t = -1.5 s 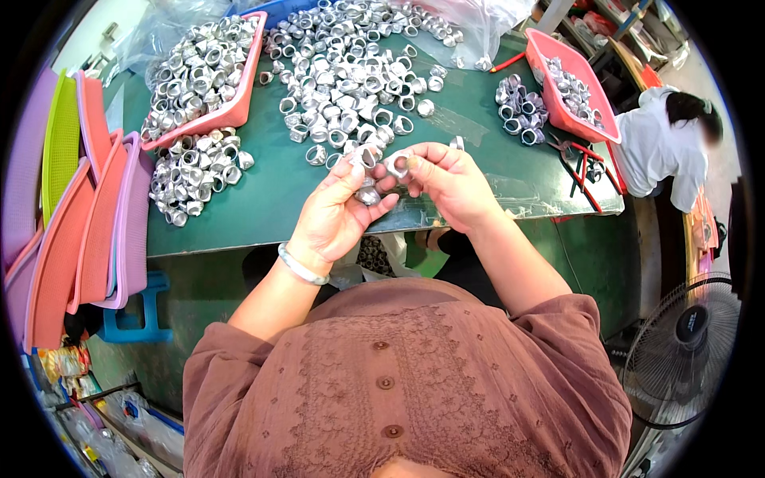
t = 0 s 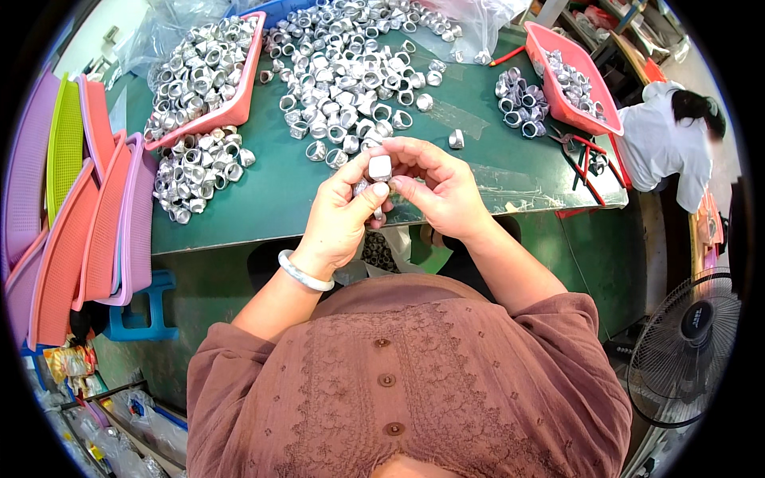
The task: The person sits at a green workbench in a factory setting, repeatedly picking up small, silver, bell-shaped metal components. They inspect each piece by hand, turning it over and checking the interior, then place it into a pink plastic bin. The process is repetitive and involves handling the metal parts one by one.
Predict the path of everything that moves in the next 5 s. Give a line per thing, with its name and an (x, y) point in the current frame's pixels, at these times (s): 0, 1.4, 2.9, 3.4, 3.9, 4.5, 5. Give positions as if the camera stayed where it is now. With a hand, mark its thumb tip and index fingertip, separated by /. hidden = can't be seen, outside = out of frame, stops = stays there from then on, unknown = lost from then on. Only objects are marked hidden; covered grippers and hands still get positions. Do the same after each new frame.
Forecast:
first handful of silver rings: (368, 198) (369, 201) (361, 199) (357, 199) (382, 252) hidden hidden
silver signet ring: (380, 167) (380, 168) (370, 164) (368, 161) (394, 250) hidden hidden
left hand: (386, 184)/(384, 150) (384, 184)/(390, 155) (375, 177)/(380, 154) (375, 175)/(377, 153) (393, 261)/(401, 247) (366, 247)/(368, 239) (372, 270)/(369, 261)
right hand: (394, 182)/(384, 143) (397, 174)/(386, 149) (402, 197)/(386, 167) (405, 194)/(388, 168) (415, 168)/(405, 146) (383, 148)/(381, 133) (388, 144)/(387, 134)

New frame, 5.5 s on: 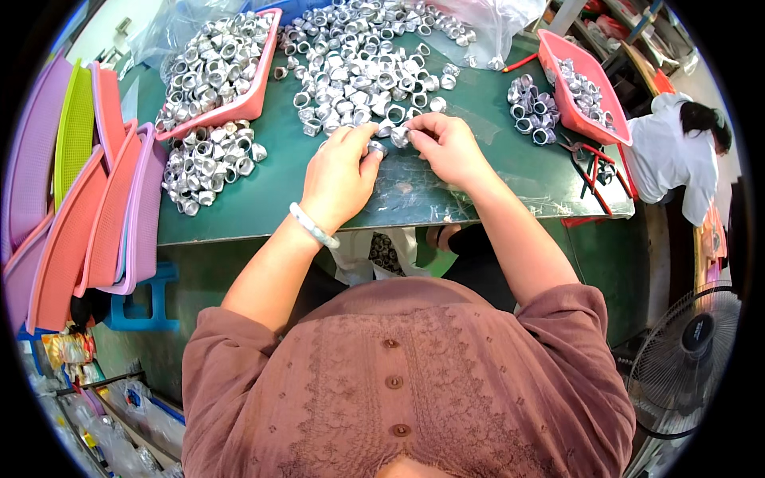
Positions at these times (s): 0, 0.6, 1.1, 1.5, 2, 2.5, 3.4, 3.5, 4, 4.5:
silver signet ring: (400, 136) (425, 150) hidden hidden hidden hidden hidden hidden hidden hidden
second handful of silver rings: (377, 148) (396, 156) (371, 214) (364, 188) (355, 158) (349, 188) (352, 205) (354, 215) (359, 273) hidden
silver signet ring: hidden hidden hidden (355, 135) (361, 133) (361, 155) (356, 175) (362, 187) hidden hidden
silver signet ring: hidden hidden (377, 151) (380, 150) (396, 148) (393, 162) (385, 176) (384, 189) hidden hidden
left hand: (375, 157)/(374, 128) (399, 168)/(399, 140) (352, 175)/(383, 185) (364, 143)/(349, 141) (360, 132)/(363, 138) (362, 152)/(374, 155) (354, 165)/(375, 165) (346, 172)/(378, 175) (371, 251)/(373, 248) (374, 252)/(369, 247)
right hand: (409, 136)/(404, 133) (424, 149)/(412, 147) (395, 183)/(386, 172) (386, 154)/(388, 145) (406, 170)/(403, 157) (404, 180)/(401, 167) (400, 195)/(394, 181) (400, 209)/(392, 197) (409, 247)/(396, 236) (395, 177)/(387, 166)

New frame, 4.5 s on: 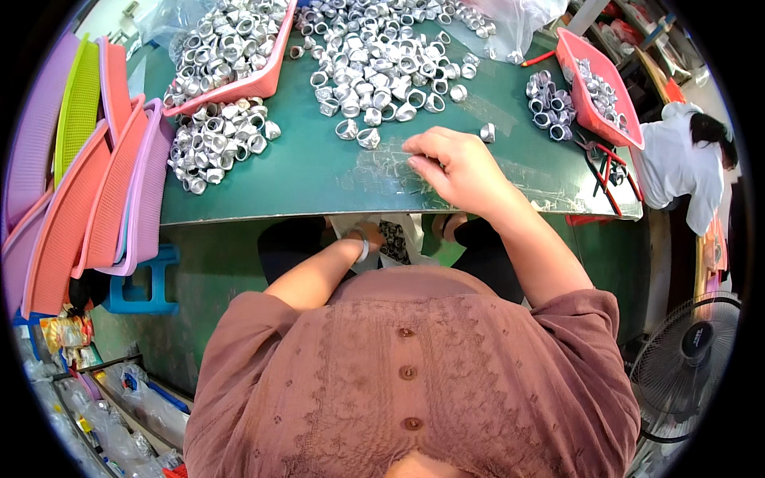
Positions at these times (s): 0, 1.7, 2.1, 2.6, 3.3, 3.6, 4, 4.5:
silver signet ring: hidden (371, 116) (370, 119) (377, 124) (366, 132) (364, 133) (374, 148) hidden
silver signet ring: hidden hidden (405, 117) (403, 124) (402, 134) (401, 134) (399, 136) hidden
left hand: (381, 239)/(376, 234) (353, 129)/(365, 138) (377, 123)/(359, 126) (362, 121)/(374, 129) (360, 129)/(376, 132) (361, 130)/(379, 131) (353, 125)/(381, 130) (350, 121)/(376, 132)
right hand: (413, 162)/(405, 149) (398, 144)/(391, 134) (398, 131)/(413, 110) (401, 143)/(405, 98) (405, 150)/(399, 98) (406, 149)/(396, 99) (405, 152)/(394, 101) (388, 148)/(390, 103)

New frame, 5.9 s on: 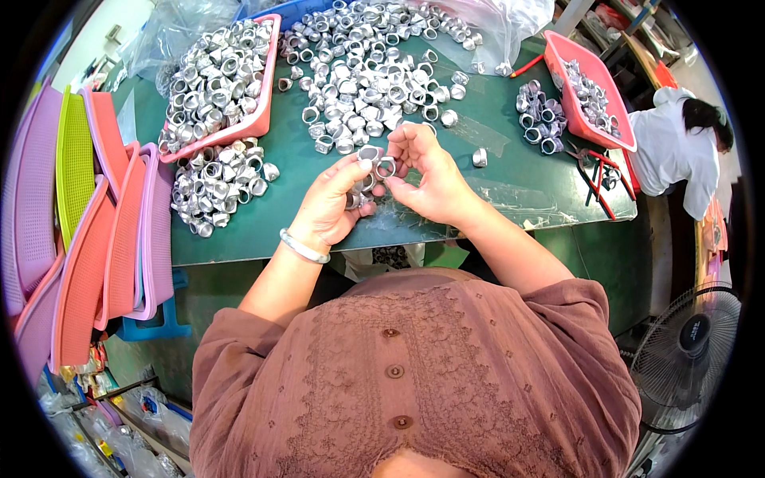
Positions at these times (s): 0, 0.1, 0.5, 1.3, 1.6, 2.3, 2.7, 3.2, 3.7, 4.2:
silver signet ring: (479, 158) (479, 158) (479, 158) (479, 158) (479, 158) (480, 155) (488, 148) (471, 163) (458, 146) (447, 149)
third handful of silver rings: (357, 191) (358, 191) (360, 191) (367, 252) hidden hidden hidden hidden hidden hidden
silver signet ring: (385, 166) (388, 163) (388, 163) (408, 265) hidden hidden hidden hidden hidden hidden
left hand: (366, 160)/(378, 154) (360, 158)/(375, 151) (355, 162)/(376, 152) (367, 234)/(375, 237) (378, 228)/(377, 223) (400, 272)/(395, 266) (429, 259)/(435, 250) (472, 169)/(471, 158) (455, 163)/(450, 138) (451, 166)/(442, 146)
right hand: (387, 181)/(390, 140) (390, 178)/(392, 138) (394, 177)/(392, 138) (416, 270)/(407, 264) (439, 245)/(439, 243) (483, 179)/(470, 165) (490, 157)/(478, 125) (475, 164)/(475, 128) (465, 164)/(465, 125) (454, 134)/(451, 108)

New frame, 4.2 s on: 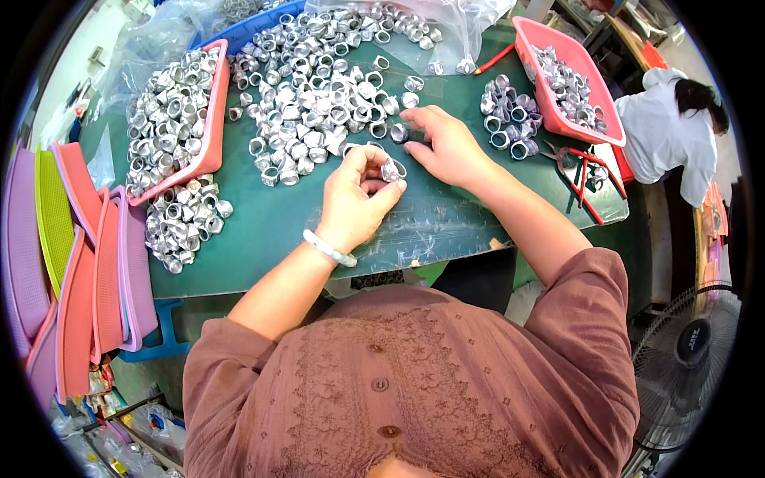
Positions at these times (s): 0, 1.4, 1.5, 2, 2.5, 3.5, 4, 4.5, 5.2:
silver signet ring: hidden (390, 84) (378, 92) (362, 158) (358, 190) hidden hidden hidden hidden
silver signet ring: hidden (417, 120) (417, 112) (411, 149) (386, 177) hidden hidden hidden hidden
silver signet ring: hidden hidden hidden hidden hidden (375, 149) (377, 165) (360, 195) hidden
silver signet ring: hidden hidden hidden hidden hidden (353, 153) (353, 153) (352, 152) (385, 166)
left hand: (404, 186)/(392, 166) (392, 93)/(390, 93) (380, 95)/(382, 96) (363, 154)/(380, 141) (360, 189)/(379, 162) (355, 170)/(352, 169) (359, 185)/(350, 164) (367, 208)/(360, 183) (351, 193)/(331, 162)
right hand: (410, 147)/(406, 119) (409, 132)/(412, 115) (408, 122)/(415, 107) (407, 167)/(404, 125) (392, 189)/(385, 126) (378, 162)/(378, 119) (382, 176)/(374, 149) (366, 157)/(353, 141) (393, 175)/(388, 146)

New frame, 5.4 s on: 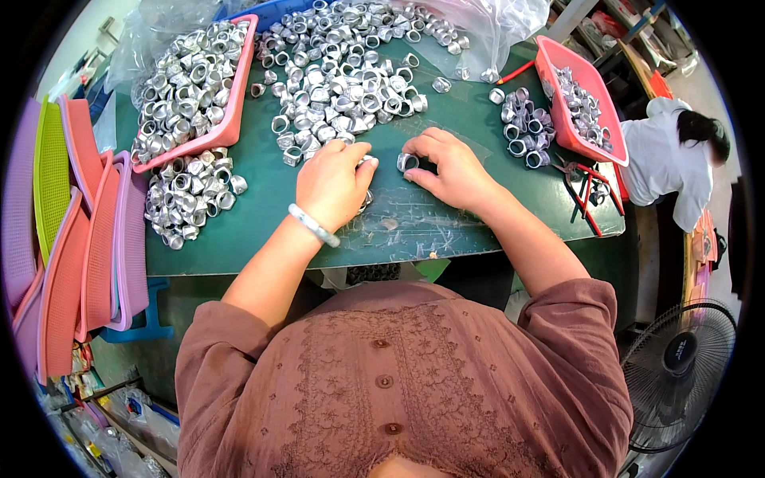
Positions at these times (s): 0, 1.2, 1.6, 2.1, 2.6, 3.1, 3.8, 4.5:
silver signet ring: (367, 161) (369, 178) hidden hidden hidden hidden hidden hidden
silver signet ring: (408, 163) (397, 177) (387, 190) hidden hidden hidden hidden hidden
small cluster of silver rings: (363, 201) (363, 201) (364, 211) (377, 204) (380, 200) (381, 199) (395, 194) (400, 192)
silver signet ring: hidden hidden hidden (405, 114) (390, 166) (388, 170) hidden hidden
silver signet ring: hidden hidden hidden (424, 111) (410, 166) (413, 179) (412, 196) (408, 192)
silver signet ring: hidden hidden hidden hidden hidden hidden (407, 122) (415, 158)
left hand: (368, 164)/(362, 147) (364, 187)/(360, 181) (387, 223)/(390, 166) (383, 209)/(381, 192) (381, 204)/(388, 166) (388, 207)/(389, 155) (403, 208)/(404, 185) (399, 203)/(402, 162)
right hand: (413, 174)/(412, 157) (408, 183)/(409, 180) (403, 197)/(398, 192) (415, 127)/(416, 107) (412, 179)/(404, 155) (420, 199)/(412, 183) (416, 135)/(416, 125) (422, 129)/(424, 121)

